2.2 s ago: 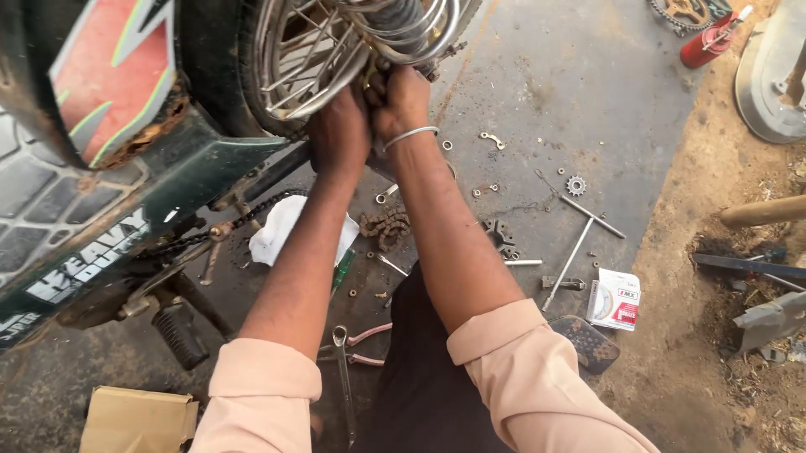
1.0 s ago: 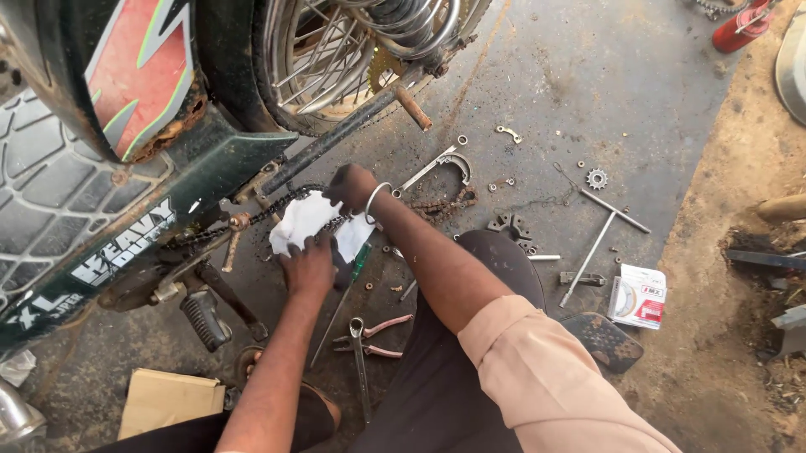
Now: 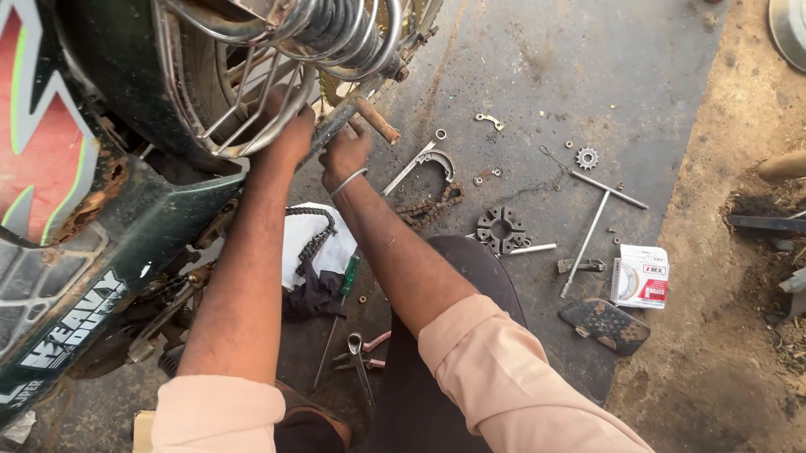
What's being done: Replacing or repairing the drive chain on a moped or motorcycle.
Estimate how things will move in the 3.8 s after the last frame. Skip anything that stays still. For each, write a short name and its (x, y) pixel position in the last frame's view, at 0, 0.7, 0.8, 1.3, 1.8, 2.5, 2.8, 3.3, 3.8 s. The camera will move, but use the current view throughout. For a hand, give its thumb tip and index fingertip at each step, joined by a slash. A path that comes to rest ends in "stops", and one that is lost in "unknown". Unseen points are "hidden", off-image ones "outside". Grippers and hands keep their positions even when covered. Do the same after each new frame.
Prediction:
black drive chain: (317, 237) (314, 235) (313, 239) (317, 232) (311, 234) (229, 247) stops
left hand: (305, 107)/(291, 92) (317, 104)/(295, 82) (319, 104)/(298, 80) (316, 113)/(293, 95) (306, 79)/(276, 76) (329, 69)/(317, 62) (332, 68)/(318, 59) (333, 65)/(325, 64) (335, 70)/(316, 52)
right hand: (335, 129)/(338, 119) (298, 166)/(292, 178) (287, 170)/(285, 188) (320, 134)/(313, 125) (349, 129)/(339, 137) (399, 27)/(391, 9) (372, 43)/(365, 27) (377, 48)/(379, 39) (380, 47)/(372, 31)

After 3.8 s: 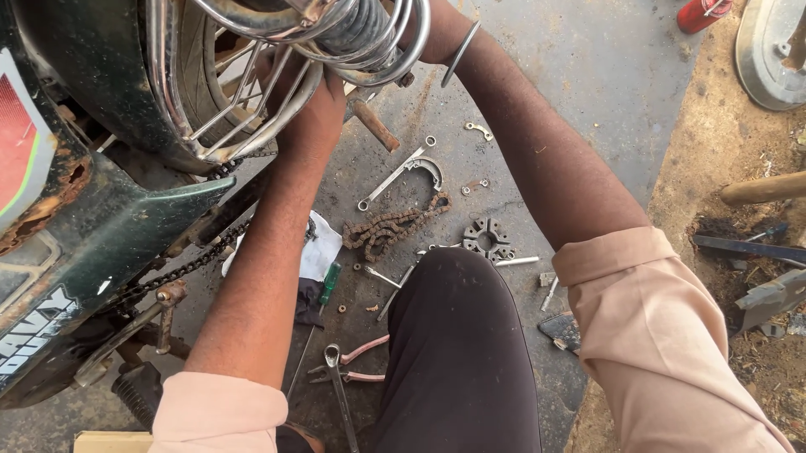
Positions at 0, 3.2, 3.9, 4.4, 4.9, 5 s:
black drive chain: (212, 254) (248, 225) (262, 242) (261, 245) (258, 243) (253, 247)
left hand: (333, 60)/(314, 39) (286, 209)/(270, 196) (301, 215)/(294, 208) (291, 227)/(284, 222) (290, 225)/(288, 220) (300, 223)/(294, 217)

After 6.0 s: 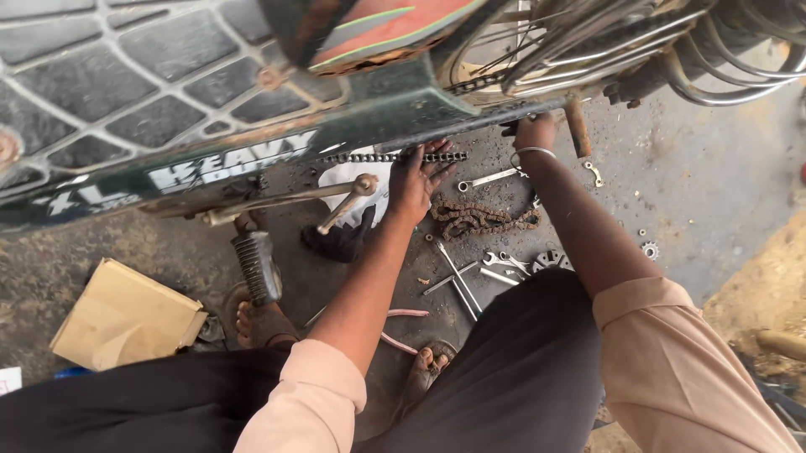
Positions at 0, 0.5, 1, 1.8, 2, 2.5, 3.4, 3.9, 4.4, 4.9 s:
black drive chain: (384, 157) (355, 154) (337, 151) (320, 150) (322, 155) (302, 170) (289, 178) (303, 174) (298, 170) (302, 165)
small chain master link: hidden hidden (390, 198) (390, 198) (390, 198) (390, 198) (390, 198) (382, 198) (389, 184) (355, 164)
left hand: (417, 144)/(435, 142) (396, 153)/(394, 163) (382, 150)/(378, 159) (376, 143)/(368, 142) (368, 152)/(362, 157) (336, 153)/(354, 157) (312, 174)/(328, 173) (334, 164)/(336, 169) (330, 163)/(339, 172) (341, 161)/(344, 171)
right hand: (524, 115)/(525, 112) (459, 127)/(457, 126) (422, 135)/(419, 137) (399, 146)/(398, 147) (398, 139)/(394, 140) (452, 134)/(446, 138) (443, 142)/(438, 142) (377, 197)/(384, 191) (380, 187)/(386, 182) (350, 158)/(354, 151)

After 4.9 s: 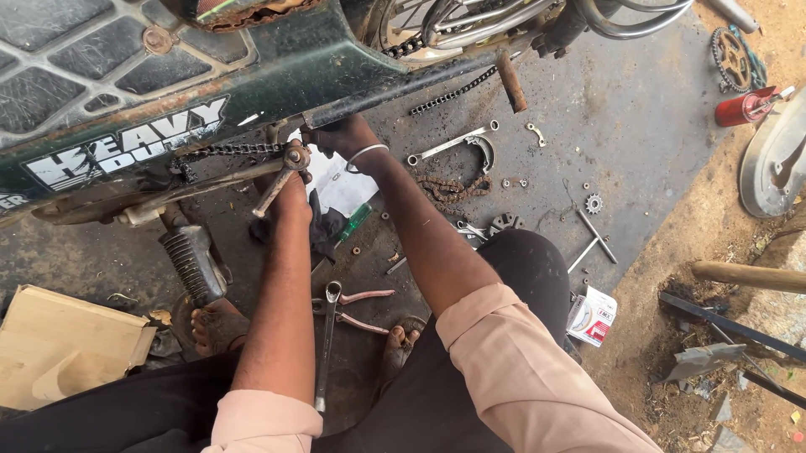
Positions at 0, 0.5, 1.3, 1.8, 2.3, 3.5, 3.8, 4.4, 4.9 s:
black drive chain: (254, 148) (257, 145) (278, 136) (283, 131) (265, 132) (247, 121) stops
left hand: (296, 140)/(301, 152) (299, 139)/(301, 152) (320, 133)/(317, 142) (319, 126)/(315, 132) (317, 128)/(319, 130) (311, 101)/(309, 111) (309, 101)/(307, 111) (294, 116)/(294, 126) (313, 93)/(313, 102)
right hand: (305, 136)/(309, 129) (314, 137)/(309, 128) (464, 72)/(465, 65) (364, 113)/(360, 123) (346, 118)/(341, 126) (342, 100)/(340, 108) (337, 100)/(336, 103) stops

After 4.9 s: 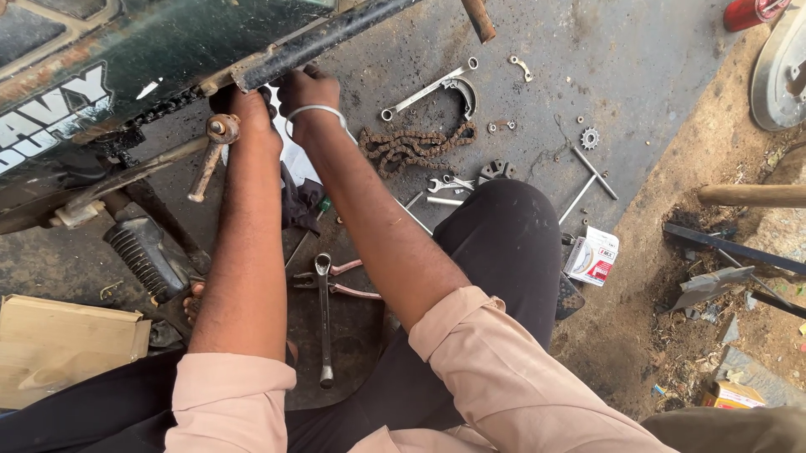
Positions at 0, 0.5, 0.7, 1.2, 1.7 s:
left hand: (250, 63)/(252, 74) (263, 73)/(265, 78) (259, 73)/(261, 76) (253, 74)/(252, 78) (262, 71)/(264, 78)

